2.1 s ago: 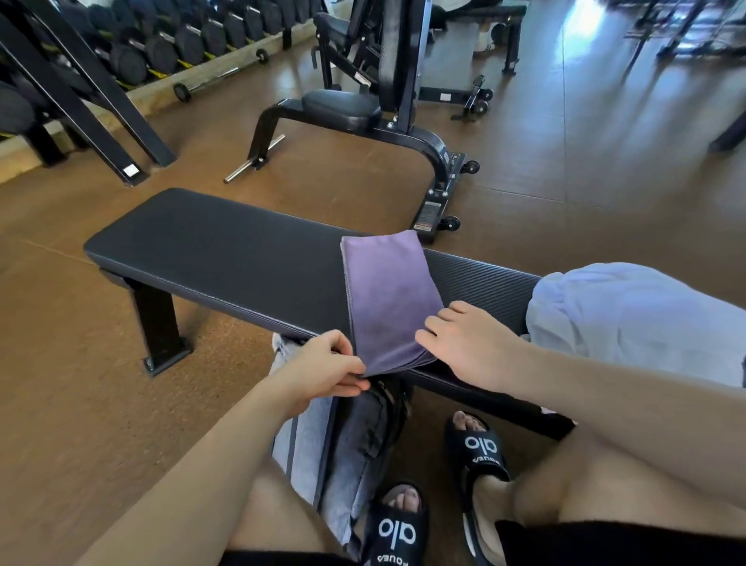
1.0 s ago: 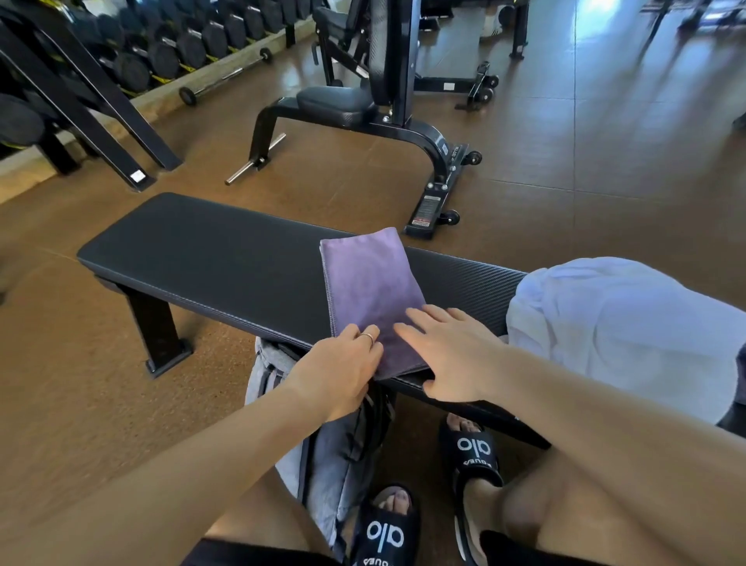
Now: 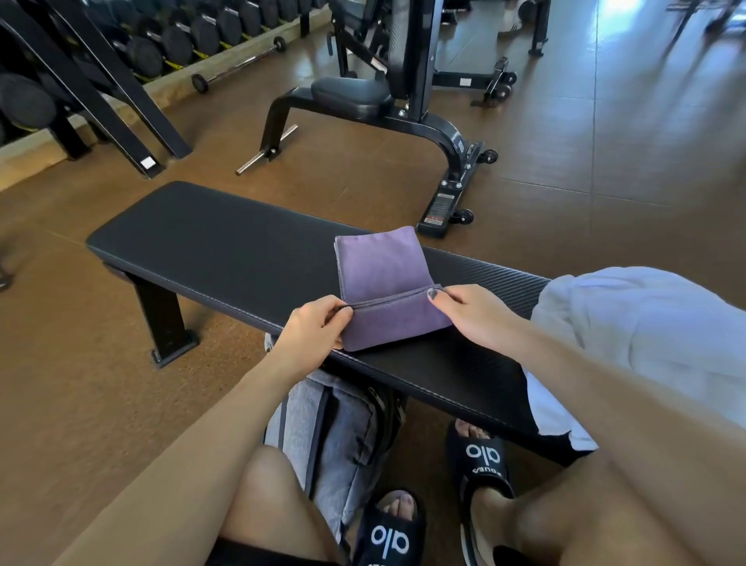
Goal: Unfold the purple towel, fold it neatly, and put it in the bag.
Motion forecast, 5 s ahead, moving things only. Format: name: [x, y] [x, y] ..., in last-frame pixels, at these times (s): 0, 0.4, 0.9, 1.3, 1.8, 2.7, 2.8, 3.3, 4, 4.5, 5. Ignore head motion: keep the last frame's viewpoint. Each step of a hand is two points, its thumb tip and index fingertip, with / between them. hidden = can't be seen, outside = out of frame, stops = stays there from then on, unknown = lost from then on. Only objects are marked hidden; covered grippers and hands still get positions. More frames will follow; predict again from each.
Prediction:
purple towel: [388, 292] [386, 289] [385, 289] [385, 287] [385, 287] [382, 297] [382, 299] [387, 295] [381, 311] [379, 311] [367, 338]
left hand: [344, 309]/[350, 319] [349, 307]/[351, 319] [354, 311]/[343, 308] [342, 330]/[366, 321] [346, 349]/[359, 314] [348, 307]/[344, 310] [349, 311]/[341, 312] [354, 324]/[371, 316] [334, 314]/[339, 312] [334, 298]/[323, 306] [339, 322]/[321, 337]
right hand: [431, 291]/[439, 318] [437, 293]/[441, 310] [435, 298]/[439, 293] [433, 314]/[426, 301] [432, 318]/[421, 300] [428, 281]/[434, 279] [426, 282]/[435, 280] [430, 294]/[425, 291] [425, 294]/[419, 288] [418, 285]/[418, 273] [408, 323]/[405, 324]

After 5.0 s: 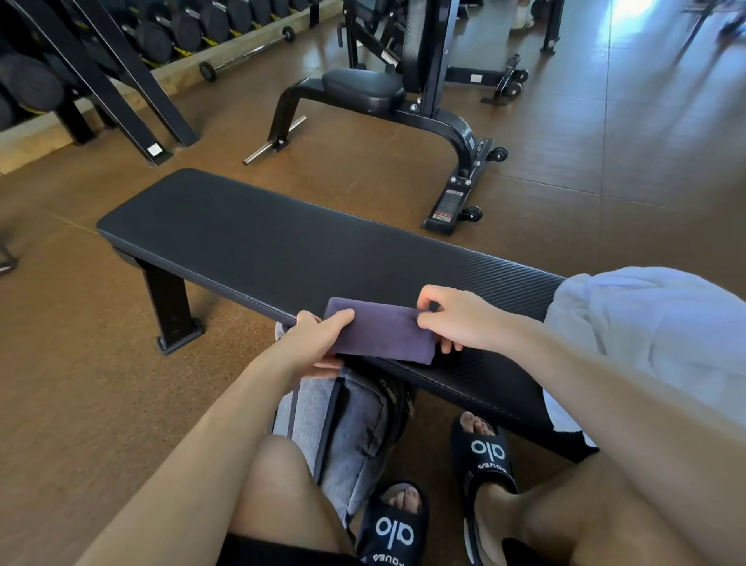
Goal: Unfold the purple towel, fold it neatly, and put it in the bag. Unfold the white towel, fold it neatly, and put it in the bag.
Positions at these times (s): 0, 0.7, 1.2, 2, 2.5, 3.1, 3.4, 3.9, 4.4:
purple towel: [381, 330] [353, 342] [320, 305] [254, 430] hidden hidden hidden hidden hidden
white towel: [625, 329] [625, 329] [625, 329] [625, 329] [625, 329] [625, 329] [625, 329] [599, 372] [595, 367]
gray backpack: [343, 429] [343, 429] [343, 429] [307, 452] [306, 428] [316, 436] [331, 425] stops
left hand: [353, 314]/[333, 329] [328, 322]/[322, 300] [292, 379]/[321, 342] [207, 479]/[210, 467] [226, 470]/[243, 458] [282, 409]/[274, 395] [383, 361]/[390, 351] [574, 350]/[571, 308] [594, 296]/[610, 270]
right hand: [423, 317]/[419, 318] [360, 342]/[369, 345] [342, 303]/[362, 313] [268, 432]/[273, 410] [270, 446]/[275, 443] [316, 356]/[311, 351] [495, 280]/[478, 270] [618, 314]/[611, 305] [603, 264]/[599, 251]

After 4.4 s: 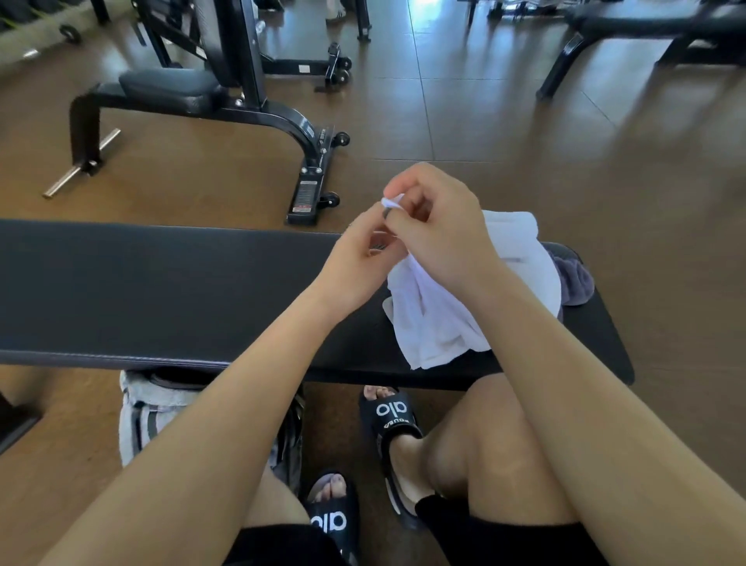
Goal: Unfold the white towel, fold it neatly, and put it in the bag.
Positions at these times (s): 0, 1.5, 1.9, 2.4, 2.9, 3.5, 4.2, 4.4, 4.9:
white towel: [437, 303] [241, 323] [259, 328] [238, 300] [220, 318] [202, 321] [194, 326] [188, 322] [183, 312]
left hand: [405, 242]/[411, 217] [126, 281]/[118, 292] [134, 316]/[84, 302] [37, 307]/[4, 296] [111, 301]/[83, 288] [3, 352]/outside outside outside [25, 305]/outside
right hand: [396, 212]/[389, 201] [265, 343]/[263, 328] [228, 280]/[240, 262] [146, 213]/[151, 215] [161, 258]/[156, 249] [101, 264]/[90, 243] [71, 252]/[79, 242] [59, 246]/[62, 232] [102, 219]/[106, 207]

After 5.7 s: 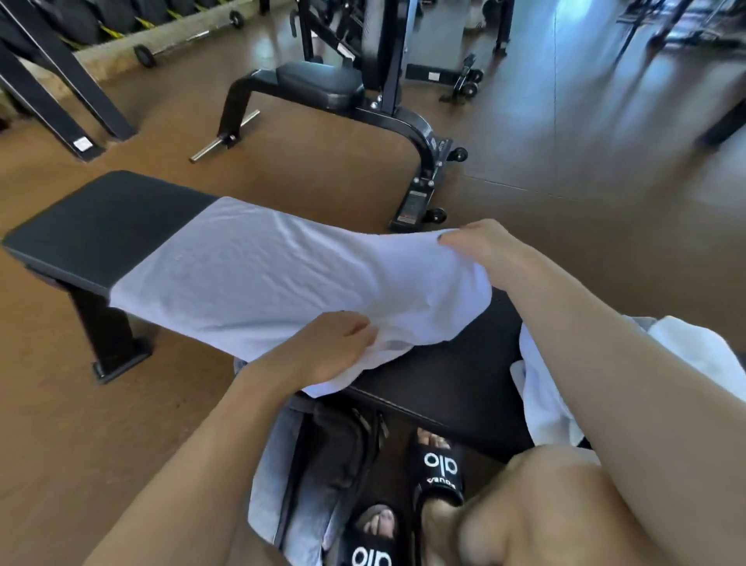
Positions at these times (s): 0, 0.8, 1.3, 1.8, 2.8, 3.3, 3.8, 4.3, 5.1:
white towel: [303, 280] [308, 284] [315, 297] [324, 304] [333, 307] [338, 307] [334, 306] [338, 312] [332, 308]
left hand: [373, 324]/[353, 347] [382, 355]/[376, 349] [401, 369]/[409, 338] [461, 430]/[464, 408] [477, 437]/[492, 368] [478, 443]/[485, 380] [474, 446]/[483, 392] [490, 443]/[488, 436] [397, 329]/[400, 293]
right hand: [441, 242]/[448, 250] [479, 277]/[480, 270] [488, 276]/[494, 254] [498, 289]/[496, 272] [507, 270]/[498, 259] [514, 266]/[504, 253] [508, 279]/[505, 269] [502, 299]/[497, 295] [446, 348]/[477, 315]

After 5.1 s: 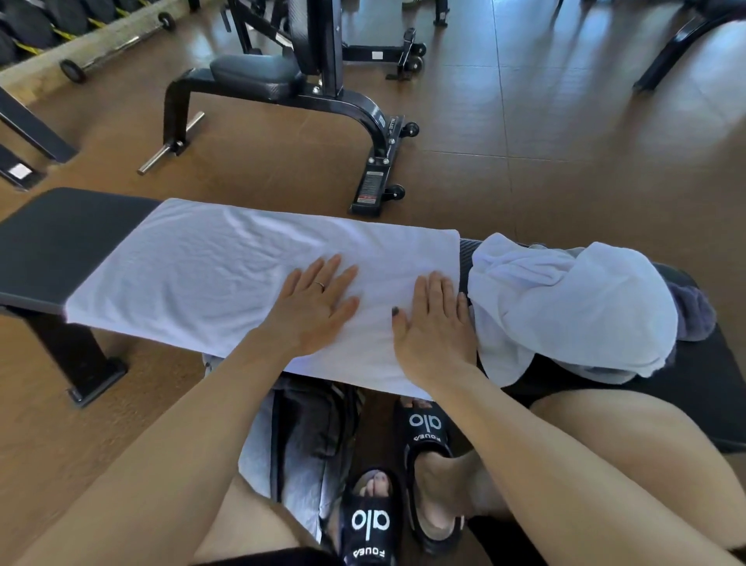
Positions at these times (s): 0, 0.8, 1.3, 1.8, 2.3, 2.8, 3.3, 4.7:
white towel: [274, 286] [274, 286] [274, 286] [274, 286] [274, 286] [274, 286] [274, 286] [248, 266]
left hand: [353, 298]/[353, 264] [311, 269]/[313, 241] [302, 224]/[304, 217] [367, 257]/[367, 227] [341, 290]/[329, 251] [239, 285]/[225, 259] [216, 223]/[216, 205] [326, 294]/[311, 305]
right hand: [400, 307]/[426, 272] [367, 269]/[385, 242] [369, 240]/[378, 223] [426, 242]/[436, 226] [373, 254]/[381, 225] [303, 298]/[309, 263] [243, 254]/[254, 228] [435, 215]/[433, 219]

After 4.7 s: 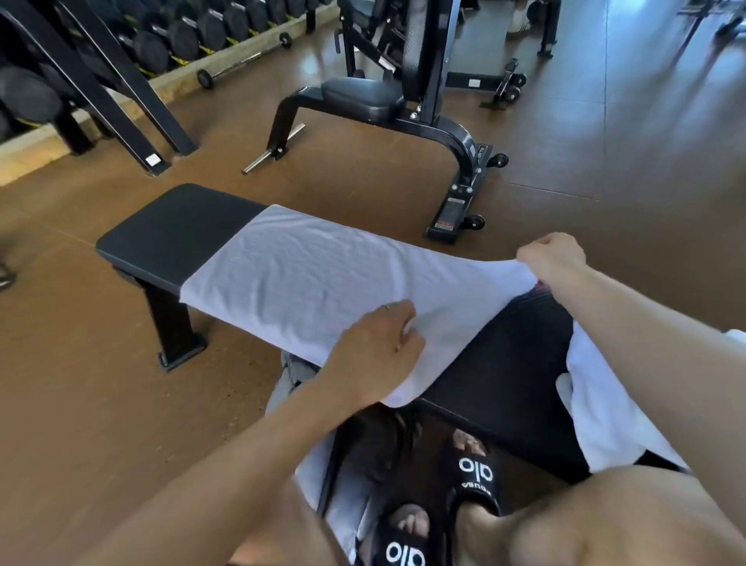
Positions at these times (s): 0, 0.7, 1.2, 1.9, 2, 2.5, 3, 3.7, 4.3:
white towel: [344, 286] [303, 269] [299, 288] [401, 338] [400, 339] [397, 337] [397, 339] [373, 321] [335, 326]
left hand: [415, 328]/[399, 337] [180, 277]/[190, 288] [196, 290]/[194, 299] [275, 326]/[269, 332] [274, 322]/[268, 329] [271, 323]/[266, 328] [271, 323]/[265, 329] [242, 310]/[234, 324] [169, 297]/[157, 309]
right hand: [528, 263]/[525, 266] [309, 169]/[309, 166] [299, 215]/[309, 207] [410, 254]/[410, 248] [407, 248]/[404, 247] [391, 234]/[383, 237] [385, 239]/[380, 240] [420, 193]/[413, 204] [444, 195]/[432, 200]

